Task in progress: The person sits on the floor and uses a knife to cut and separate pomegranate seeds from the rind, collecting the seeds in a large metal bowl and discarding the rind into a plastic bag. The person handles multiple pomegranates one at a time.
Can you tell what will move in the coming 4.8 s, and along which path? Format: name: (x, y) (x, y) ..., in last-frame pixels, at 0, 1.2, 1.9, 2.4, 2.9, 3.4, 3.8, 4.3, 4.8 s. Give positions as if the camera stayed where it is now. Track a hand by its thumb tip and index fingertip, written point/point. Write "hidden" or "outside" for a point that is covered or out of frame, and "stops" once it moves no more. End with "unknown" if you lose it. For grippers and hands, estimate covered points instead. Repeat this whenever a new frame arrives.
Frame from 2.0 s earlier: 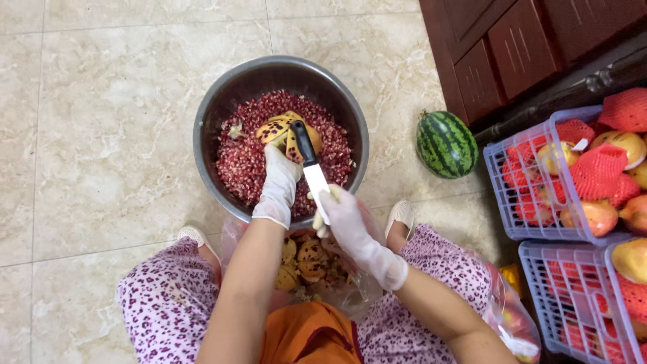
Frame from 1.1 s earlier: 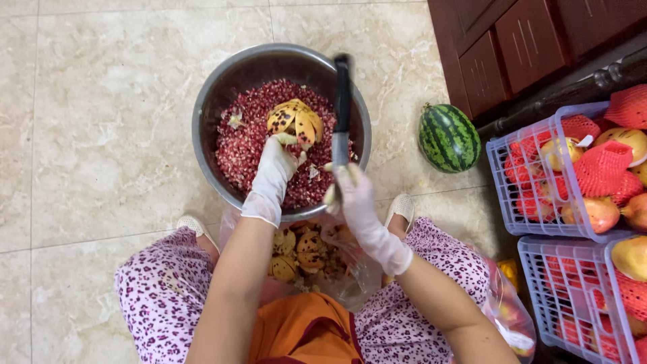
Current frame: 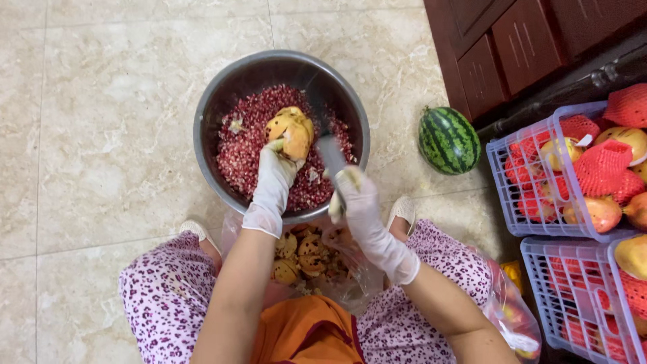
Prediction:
black-handled knife: (326, 142) (360, 118) (413, 177) (379, 215) (360, 214) (383, 201) (410, 180) (411, 189) (408, 186)
split yellow pomegranate: (290, 131) (300, 118) (298, 160) (306, 194) (308, 199) (307, 201) (288, 203) (280, 253) (280, 253)
left hand: (286, 140)/(292, 126) (293, 126)/(271, 83) (287, 167)/(296, 164) (290, 162)/(311, 172) (298, 172)/(316, 181) (288, 179)/(303, 177) (268, 183)/(285, 179) (306, 215)/(306, 213) (262, 127)/(265, 115)
right hand: (343, 175)/(330, 178) (351, 164)/(334, 169) (351, 170)/(357, 165) (324, 177)/(328, 173) (315, 182)/(319, 176) (323, 169)/(327, 169) (355, 159)/(360, 158) (360, 176)/(362, 174) (356, 178)/(359, 174)

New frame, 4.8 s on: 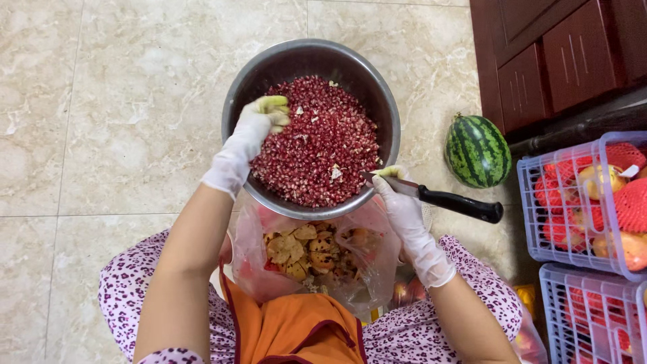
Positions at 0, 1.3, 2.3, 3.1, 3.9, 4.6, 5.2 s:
black-handled knife: (430, 196) (364, 143) (355, 155) (356, 154) (406, 160) (413, 175) (392, 213)
left hand: (282, 116)/(286, 103) (327, 178)/(329, 172) (332, 194)/(326, 188) (316, 181)/(319, 179) (300, 129)/(297, 128) (272, 120)/(279, 116) (288, 99)/(290, 97)
right hand: (375, 180)/(379, 177) (334, 174)/(336, 168) (334, 181)/(335, 187) (343, 181)/(334, 170) (393, 155)/(371, 168) (395, 174)/(378, 149) (388, 182)/(374, 167)

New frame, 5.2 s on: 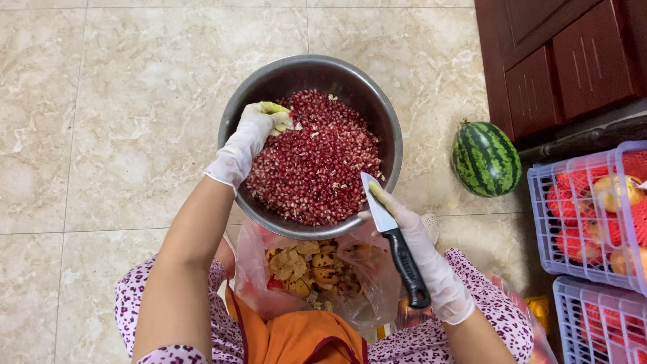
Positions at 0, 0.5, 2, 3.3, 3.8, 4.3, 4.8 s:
black-handled knife: (392, 235) (377, 227) (385, 198) (388, 199) (382, 191) (399, 192) (407, 193)
left hand: (286, 116)/(287, 114) (312, 143)/(317, 134) (308, 122)/(308, 121) (294, 119)/(292, 120) (315, 156)/(319, 151) (333, 270)/(333, 252) (329, 176)/(327, 171)
right hand: (387, 203)/(373, 187) (367, 216)/(385, 168) (371, 190)/(368, 179) (373, 187)/(369, 178) (361, 186)/(359, 174) (379, 185)/(379, 176) (387, 186)/(385, 178)

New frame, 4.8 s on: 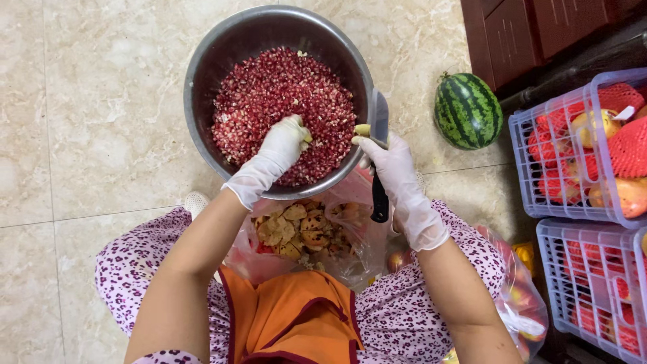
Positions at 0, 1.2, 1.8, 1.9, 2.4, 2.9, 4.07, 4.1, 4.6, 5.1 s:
black-handled knife: (379, 147) (348, 158) (358, 151) (360, 145) (324, 120) (322, 117) (331, 121) stops
large metal bowl of pomegranate seeds: (279, 102) (279, 102) (279, 102) (279, 102) (279, 102) (279, 102) (279, 102) (279, 102) (279, 102) (272, 144)
left hand: (304, 140)/(303, 135) (295, 147)/(300, 137) (294, 102)/(295, 96) (291, 101)/(293, 96) (287, 157)/(294, 154) (283, 157)/(284, 156) (275, 178)/(302, 165) (269, 169)/(301, 157) (243, 127)/(226, 104) (205, 147)/(204, 130)
right hand: (358, 140)/(357, 132) (329, 156)/(327, 144) (340, 148)/(340, 139) (346, 143)/(348, 131) (325, 139)/(340, 105) (316, 149)/(317, 144) (298, 222)/(295, 210) (292, 227)/(288, 212) (343, 138)/(346, 131) (360, 133)/(355, 139)

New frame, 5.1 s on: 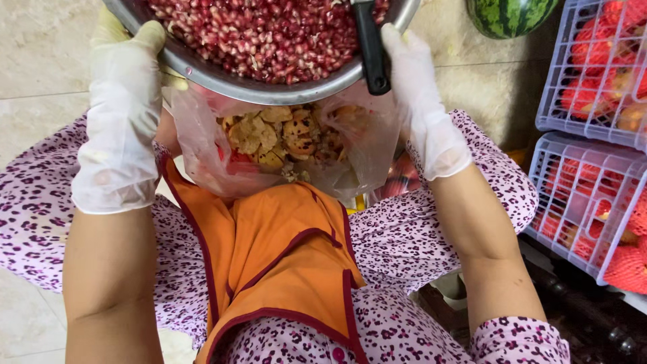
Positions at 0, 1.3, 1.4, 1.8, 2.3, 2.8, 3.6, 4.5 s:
large metal bowl of pomegranate seeds: (265, 35) (277, 11) (277, 11) (277, 11) (277, 11) (277, 11) (277, 11) outside
clear plastic bag of rinds: (285, 142) (297, 133) (298, 132) (290, 137) (293, 134) (291, 136) (299, 142) (298, 176)
left hand: (159, 29)/outside (259, 153)/(264, 146) (258, 149)/(264, 141) (243, 155)/(250, 152) (314, 173)/(302, 149) (327, 167)/(331, 156) (310, 172)/(295, 172) outside
right hand: (390, 34)/(379, 43) (302, 168)/(292, 156) (302, 164)/(297, 156) (332, 144)/(327, 139) (336, 124)/(323, 131) (345, 111)/(330, 109) (356, 193)/(348, 199) (397, 34)/(396, 29)

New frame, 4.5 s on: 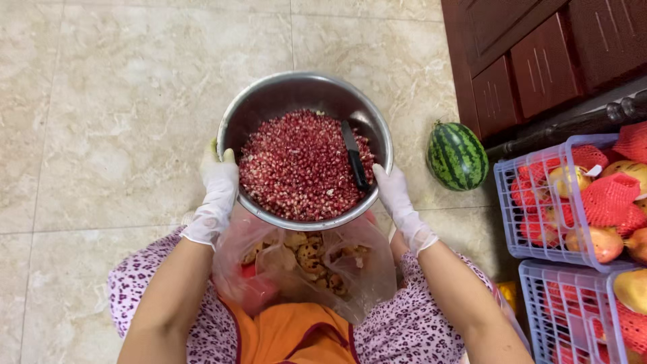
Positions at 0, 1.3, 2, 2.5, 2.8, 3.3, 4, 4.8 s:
black-handled knife: (353, 154) (365, 144) (377, 174) (377, 169) (378, 167) (382, 163) (424, 140) (417, 146)
large metal bowl of pomegranate seeds: (305, 151) (301, 141) (297, 135) (299, 138) (296, 138) (305, 133) stops
left hand: (233, 149)/(220, 136) (300, 198)/(318, 178) (319, 96)/(314, 89) (314, 97)/(313, 92) (315, 103)/(312, 100) (313, 100)/(319, 93) (330, 135)/(334, 131) (314, 168)/(321, 165)
right hand: (376, 166)/(375, 163) (372, 175)/(380, 144) (360, 196)/(365, 199) (361, 196)/(364, 193) (361, 195)/(364, 194) (365, 190)/(364, 189) (393, 169)/(394, 166) (391, 170)/(388, 165)

